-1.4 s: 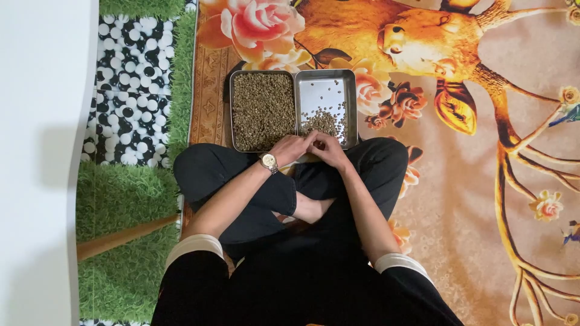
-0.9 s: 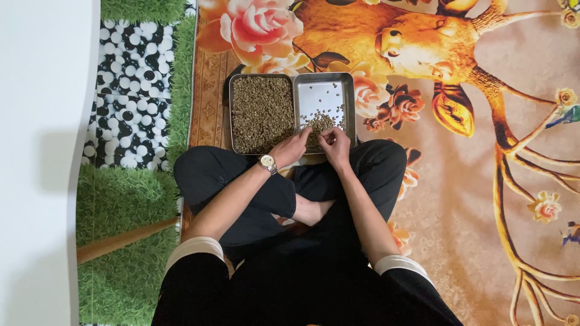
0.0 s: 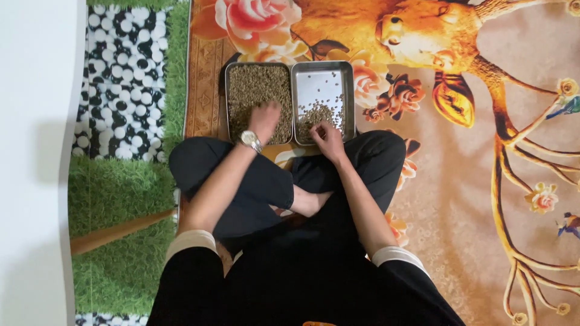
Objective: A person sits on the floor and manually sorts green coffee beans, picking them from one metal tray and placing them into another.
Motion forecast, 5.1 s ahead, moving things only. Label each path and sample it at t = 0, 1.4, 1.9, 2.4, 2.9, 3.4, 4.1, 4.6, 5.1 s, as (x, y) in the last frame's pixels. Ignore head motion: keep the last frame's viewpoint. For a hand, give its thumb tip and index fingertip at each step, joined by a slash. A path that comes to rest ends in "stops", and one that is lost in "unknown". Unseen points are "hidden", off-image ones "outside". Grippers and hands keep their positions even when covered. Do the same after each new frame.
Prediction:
left hand: (270, 125)/(276, 107) (272, 115)/(276, 109) (304, 139)/(300, 135) (303, 141)/(300, 136) (307, 145)/(301, 136) (308, 146)/(301, 136) (281, 119)/(278, 111) (276, 116)/(275, 112) (302, 132)/(300, 130)
right hand: (311, 131)/(312, 131) (311, 137)/(312, 135) (304, 139)/(306, 138) (305, 140)/(307, 138) (314, 136)/(314, 130) (304, 141)/(303, 142) (315, 132)/(318, 130) (312, 134)/(314, 132) (306, 134)/(307, 134)

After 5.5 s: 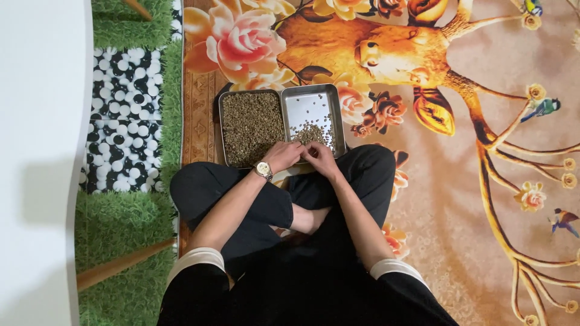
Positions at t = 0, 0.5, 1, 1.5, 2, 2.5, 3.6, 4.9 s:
left hand: (300, 154)/(298, 153) (302, 152)/(301, 149) (284, 141)/(276, 131) (266, 138)/(265, 135) (267, 137)/(268, 133) (297, 152)/(295, 151) (298, 154)/(300, 148) (268, 144)/(260, 131)

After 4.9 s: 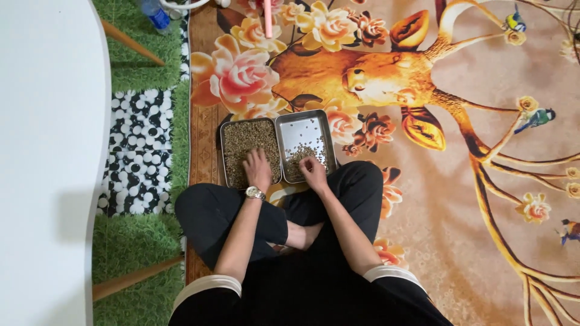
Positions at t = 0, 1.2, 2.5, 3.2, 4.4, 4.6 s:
left hand: (269, 161)/(261, 149) (259, 157)/(261, 160) (306, 174)/(305, 170) (305, 171)/(305, 169) (303, 168)/(303, 177) (282, 162)/(279, 165)
right hand: (299, 165)/(300, 163) (303, 167)/(303, 165) (303, 178)/(306, 172) (308, 173)/(318, 164) (301, 176)/(305, 174) (308, 171)/(312, 169)

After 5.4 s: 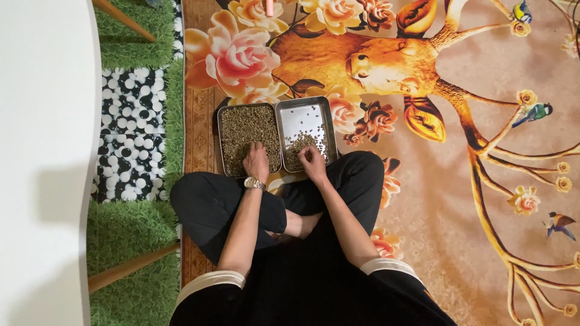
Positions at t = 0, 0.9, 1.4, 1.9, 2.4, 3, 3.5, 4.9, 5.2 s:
left hand: (264, 146)/(262, 148) (291, 156)/(293, 162) (292, 157)/(296, 161) (292, 159)/(298, 160) (292, 157)/(297, 156) (291, 161)/(294, 156) (291, 165)/(294, 151) (272, 153)/(268, 157) (293, 165)/(287, 167)
right hand: (298, 154)/(301, 154) (289, 164)/(293, 157) (292, 162)/(295, 154) (294, 163)/(295, 152) (298, 159)/(301, 152) (294, 157)/(293, 159) (293, 162)/(293, 161) (300, 156)/(299, 158) (295, 160)/(292, 164)

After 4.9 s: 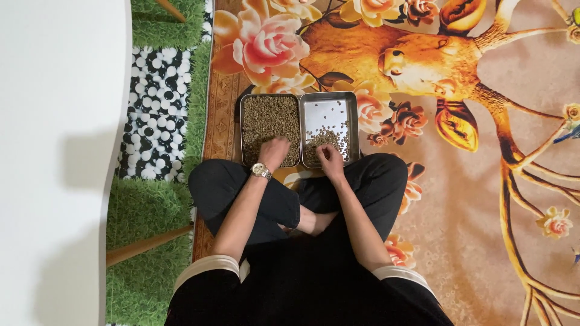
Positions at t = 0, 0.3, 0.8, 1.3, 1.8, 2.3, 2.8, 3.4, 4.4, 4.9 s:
green coffee bean: hidden (311, 153) (323, 147) hidden hidden hidden hidden hidden hidden hidden
green coffee bean: hidden hidden hidden hidden hidden hidden hidden (310, 151) (311, 154) (326, 147)
left hand: (290, 142)/(285, 146) (310, 157)/(304, 158) (310, 158)/(300, 160) (305, 160)/(302, 160) (283, 141)/(275, 134) (277, 146)/(277, 136) (277, 144)/(276, 138) (309, 153)/(308, 153) (311, 157)/(305, 155) (290, 137)/(286, 129)
right hand: (318, 148)/(317, 150) (313, 151)/(309, 155) (322, 147)/(325, 148) (306, 158)/(307, 157) (318, 148)/(322, 147) (318, 149)/(320, 148) (318, 150)/(318, 149) (311, 153)/(311, 155) (310, 156)/(310, 156) (327, 147)/(328, 152)

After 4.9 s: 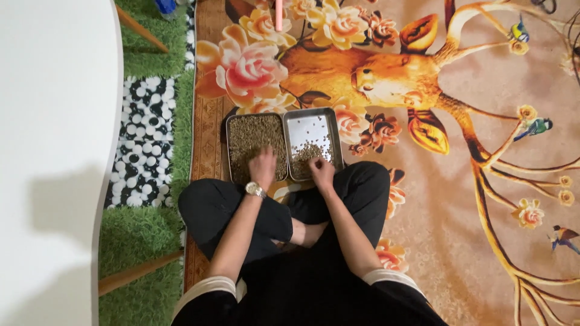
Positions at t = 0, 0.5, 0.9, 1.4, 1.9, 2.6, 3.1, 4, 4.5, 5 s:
green coffee bean: hidden hidden (288, 154) (297, 166) (308, 159) hidden hidden hidden hidden hidden
green coffee bean: hidden hidden hidden hidden hidden (282, 152) (296, 163) (306, 161) hidden hidden
left hand: (275, 154)/(271, 147) (267, 161)/(266, 154) (286, 162)/(289, 153) (298, 170)/(297, 155) (269, 159)/(266, 152) (283, 157)/(281, 156) (298, 167)/(294, 163) (272, 159)/(271, 155) (278, 155)/(272, 154) (297, 169)/(293, 167)
right hand: (312, 160)/(313, 165) (309, 160)/(310, 168) (303, 164)/(303, 166) (297, 168)/(297, 170) (307, 162)/(308, 160) (302, 161)/(301, 162) (298, 166)/(295, 165) (303, 164)/(306, 162) (299, 161)/(300, 162) (297, 166)/(297, 166)

